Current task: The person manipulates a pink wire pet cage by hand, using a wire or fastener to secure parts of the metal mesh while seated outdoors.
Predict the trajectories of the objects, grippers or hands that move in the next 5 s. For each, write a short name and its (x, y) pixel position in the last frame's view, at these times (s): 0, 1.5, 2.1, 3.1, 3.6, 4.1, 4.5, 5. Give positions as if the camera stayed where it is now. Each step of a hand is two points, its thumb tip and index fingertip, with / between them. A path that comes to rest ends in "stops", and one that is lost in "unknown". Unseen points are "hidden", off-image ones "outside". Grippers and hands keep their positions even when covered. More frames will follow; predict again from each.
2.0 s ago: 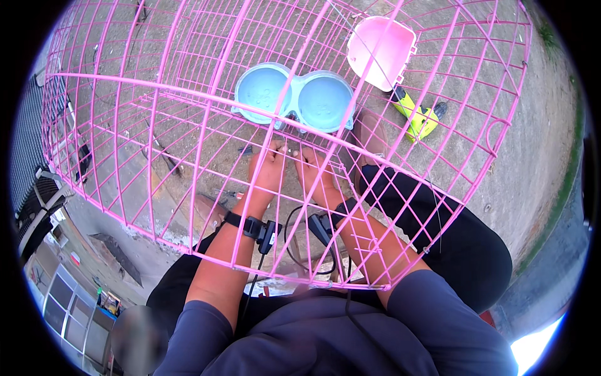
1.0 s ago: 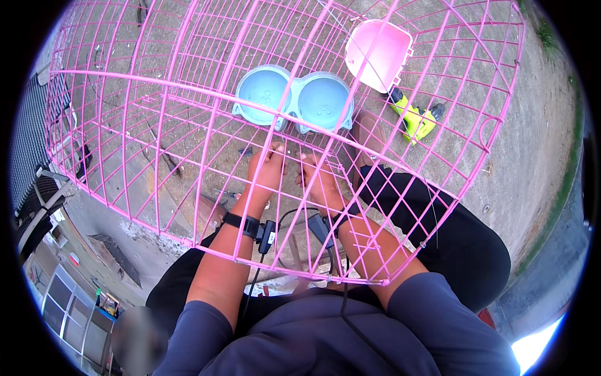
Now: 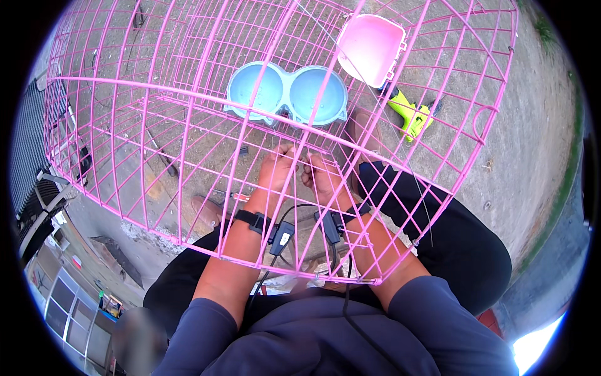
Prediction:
pink wire pet cage: (281, 120) (281, 123) (282, 119) (282, 110) (284, 101) (287, 99) (287, 103) (284, 119)
thin metal tie wire: (300, 158) (308, 148) (308, 148) (305, 151) (298, 158) (305, 155) (304, 155) (300, 157)
left hand: (294, 147)/(295, 148) (309, 144)/(301, 146) (306, 143)/(303, 139) (301, 151)/(299, 142) (270, 155)/(275, 151) (290, 146)/(295, 148) (290, 148)/(292, 151) (286, 151)/(288, 155)
right hand: (307, 155)/(305, 163) (315, 147)/(310, 152) (312, 146)/(308, 148) (314, 149)/(310, 153) (315, 153)/(315, 161) (315, 153)/(319, 163) (312, 153)/(313, 161) (307, 154)/(306, 158)

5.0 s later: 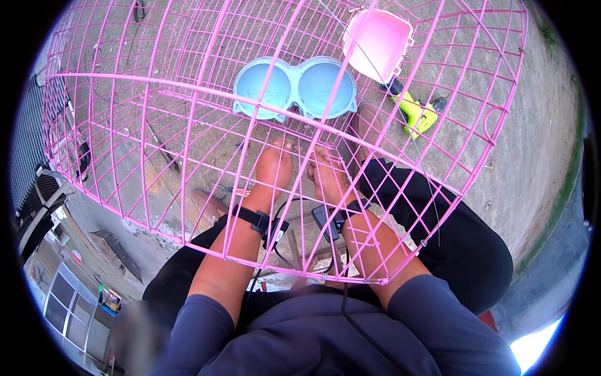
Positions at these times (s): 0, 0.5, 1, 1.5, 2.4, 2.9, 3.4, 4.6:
pink wire pet cage: (286, 115) (286, 113) (287, 116) (286, 132) (285, 131) (286, 131) (286, 131) (286, 147)
left hand: (288, 146)/(290, 150) (280, 146)/(283, 149) (288, 148)/(288, 150) (292, 152)/(292, 156) (278, 150)/(286, 152) (277, 142)/(283, 138) (273, 136)/(282, 135) (297, 156)/(299, 155)

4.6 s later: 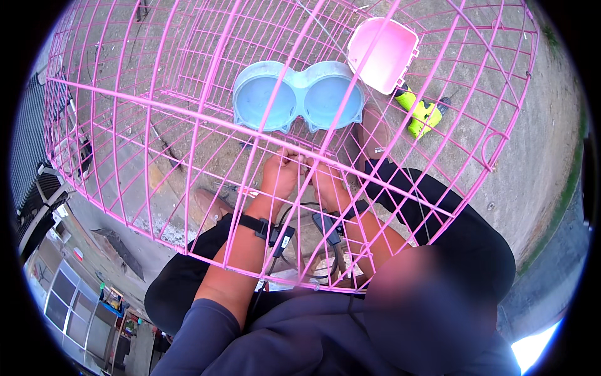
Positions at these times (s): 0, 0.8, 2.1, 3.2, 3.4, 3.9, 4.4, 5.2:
pink wire pet cage: (290, 146) (291, 138) (294, 146) (294, 111) (294, 102) (290, 89) stops
left hand: (301, 155)/(303, 154) (295, 159)/(291, 154) (305, 158)/(303, 160) (309, 159)/(305, 158) (308, 156)/(308, 153) (307, 155)/(306, 153) (299, 172)/(298, 173) (307, 168)/(305, 172)

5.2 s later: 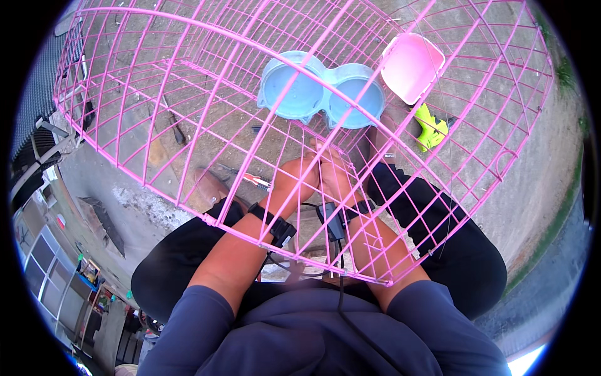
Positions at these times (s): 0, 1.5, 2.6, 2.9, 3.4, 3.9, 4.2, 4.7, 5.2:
pink wire pet cage: (312, 83) (314, 89) (311, 98) (311, 92) (312, 82) (313, 89) (311, 90) (309, 93) (309, 95)
thin metal tie wire: (317, 152) (311, 147) (315, 151) (305, 147) (311, 151) (317, 152) (310, 157) (323, 156) (321, 152)
left hand: (316, 162)/(313, 167) (318, 146)/(316, 150) (321, 156)/(317, 156) (300, 148)/(298, 153) (315, 150)/(316, 154) (322, 154)/(316, 156) (311, 150)/(320, 158) (316, 145)/(322, 151) (317, 148)/(315, 150)
right hand: (318, 145)/(310, 144) (318, 152)/(312, 152) (316, 155)/(306, 156) (312, 154)/(313, 148) (323, 150)/(316, 149) (319, 151)/(310, 150) (328, 155)/(315, 159) (333, 156)/(322, 156) (330, 154)/(321, 156)

